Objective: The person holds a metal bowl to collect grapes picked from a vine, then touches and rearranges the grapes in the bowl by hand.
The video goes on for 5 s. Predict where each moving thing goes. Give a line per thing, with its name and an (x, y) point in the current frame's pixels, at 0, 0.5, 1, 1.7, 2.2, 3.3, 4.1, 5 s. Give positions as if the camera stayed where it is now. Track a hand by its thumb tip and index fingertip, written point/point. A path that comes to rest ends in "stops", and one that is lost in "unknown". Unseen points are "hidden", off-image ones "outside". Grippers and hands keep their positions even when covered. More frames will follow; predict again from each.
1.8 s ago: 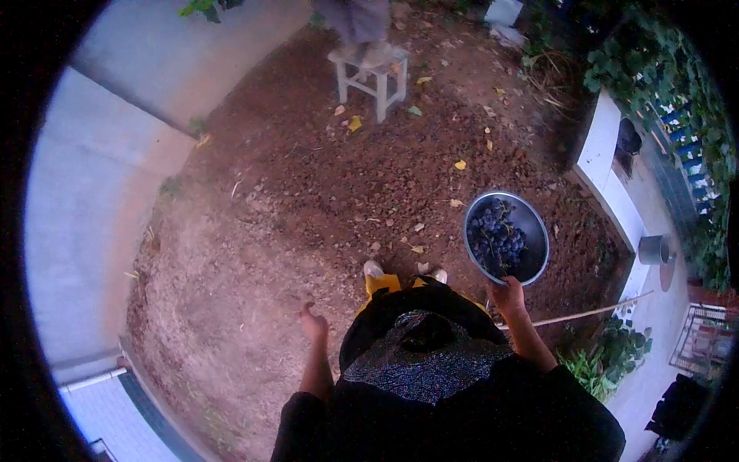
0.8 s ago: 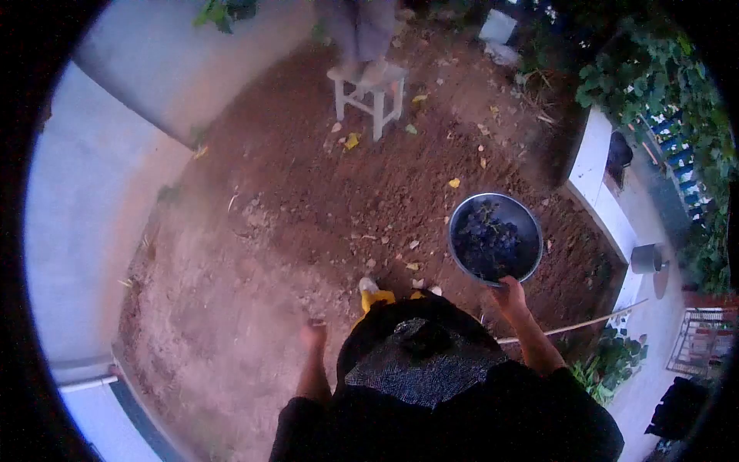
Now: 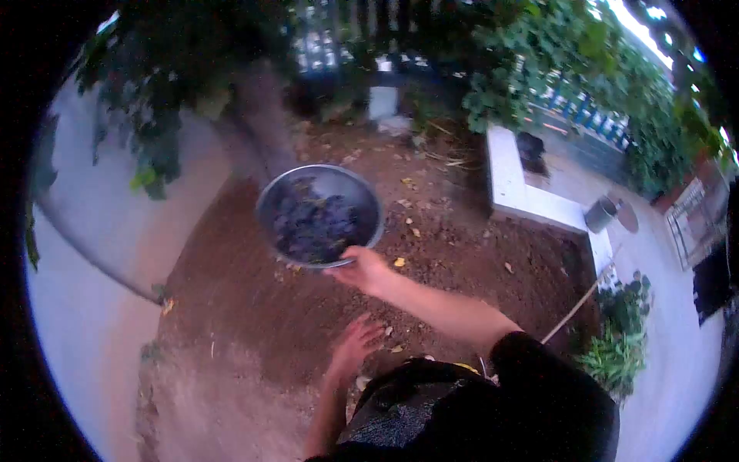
metal bowl of grapes: (320, 216) (284, 230) (293, 249) (288, 263) (281, 273) (278, 296) (281, 293) (284, 289)
left hand: (357, 326)/(371, 317) (433, 306)/(456, 314) (425, 310)/(432, 324) (421, 307)/(432, 320) (418, 307)/(427, 325) (418, 314)/(406, 327) (422, 322)/(414, 334) (412, 310)/(412, 334)
right hand: (344, 255)/(338, 255) (298, 266)/(303, 258) (310, 282)/(321, 278) (307, 293)/(311, 287) (303, 302)/(309, 294) (302, 321)/(303, 319) (301, 321)/(306, 314) (305, 317)/(309, 311)

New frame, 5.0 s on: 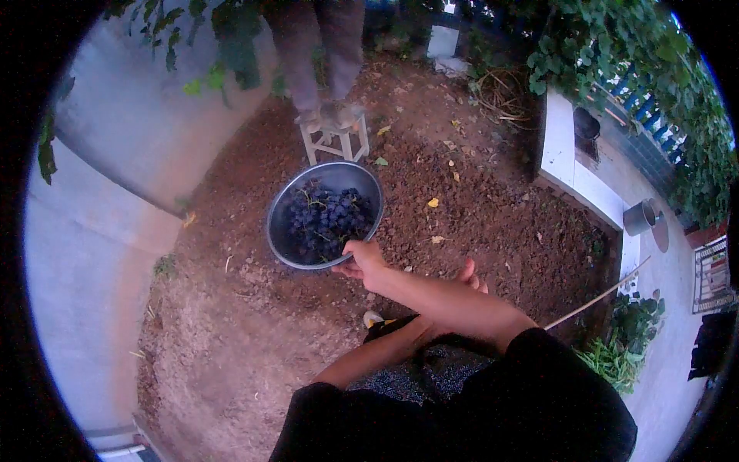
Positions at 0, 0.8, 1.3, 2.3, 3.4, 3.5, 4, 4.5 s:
left hand: (468, 265)/(463, 292) (465, 262)/(462, 285) (465, 281)/(455, 286) (462, 264)/(458, 286) stops

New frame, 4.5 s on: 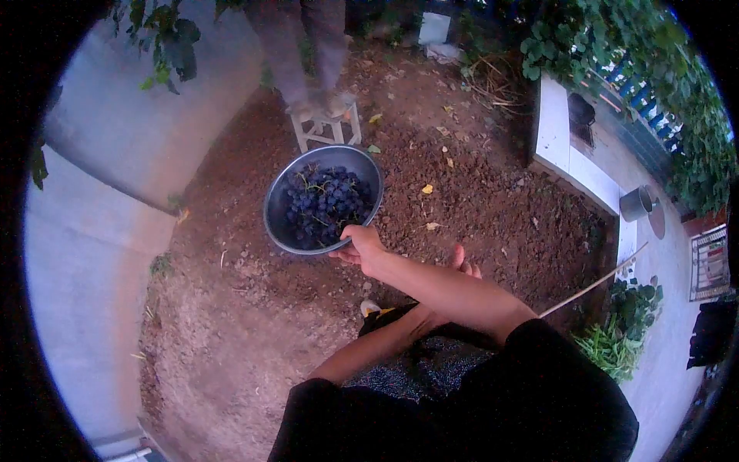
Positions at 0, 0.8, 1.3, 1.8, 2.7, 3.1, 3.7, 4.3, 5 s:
metal bowl of grapes: (323, 200) (323, 202) (321, 204) (324, 204) (326, 202) (334, 193) (343, 174) (352, 85) (355, 51)
left hand: (453, 249)/(457, 282) (452, 253)/(451, 273) (473, 271)/(455, 278) (455, 257)/(450, 274) (455, 249)/(453, 278) (459, 252)/(460, 280) (457, 259)/(463, 271) (375, 232)/(379, 233) (316, 385)/(321, 383)
right hand: (344, 234)/(344, 232) (341, 237)/(347, 232) (341, 237)/(341, 236) (344, 237)/(343, 235) (342, 235)/(341, 234) (346, 227)/(349, 226) (358, 211)/(355, 212) (368, 110)/(364, 115) (383, 77)/(377, 86)

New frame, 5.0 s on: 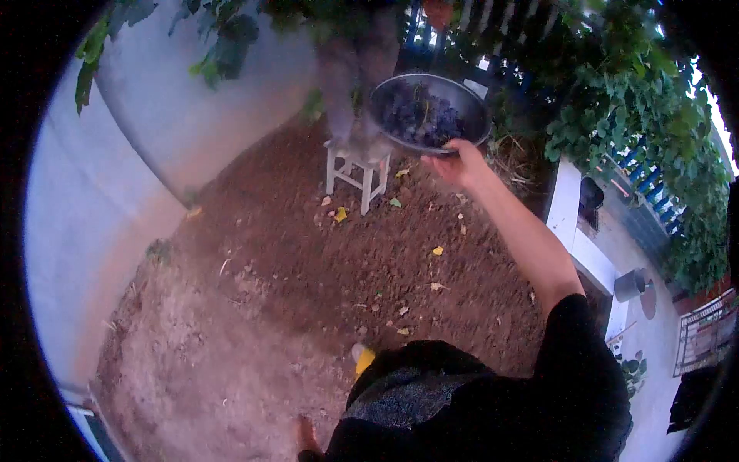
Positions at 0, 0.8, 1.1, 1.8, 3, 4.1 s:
metal bowl of grapes: (428, 113) (387, 239) (382, 251) (380, 255) (398, 263) (497, 274)
left hand: (298, 410)/(302, 410) (437, 291)/(465, 292) (431, 300)/(454, 300) (425, 304)/(437, 300) (384, 273)/(389, 261) (306, 362)/(308, 361)
right hand: (446, 143)/(438, 149) (426, 285)/(425, 281) (424, 291)/(424, 290) (420, 295)/(422, 296) (438, 299)/(438, 294) (506, 311)/(503, 308)

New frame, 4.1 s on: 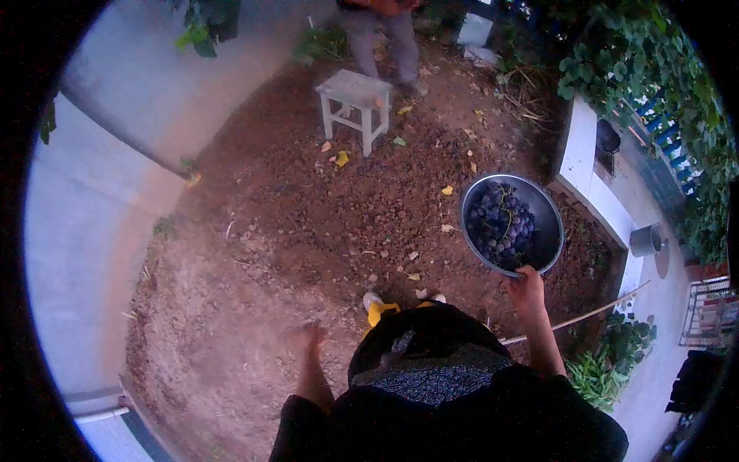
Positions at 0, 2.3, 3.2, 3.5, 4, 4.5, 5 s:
metal bowl of grapes: (512, 225) (551, 265) (557, 290) (527, 304) (520, 322) (532, 318) (528, 326)
left hand: (315, 321)/(317, 319) (340, 315)/(339, 309) (340, 286)/(342, 286) (306, 290)/(308, 292) (313, 296)/(315, 296) (327, 302)/(327, 301) (325, 302)/(323, 306)
right hand: (521, 268)/(517, 264) (548, 300)/(542, 296) (544, 327)/(539, 323) (511, 339)/(507, 329) (503, 359)/(496, 349) (515, 358)/(509, 350) (508, 363)/(501, 354)

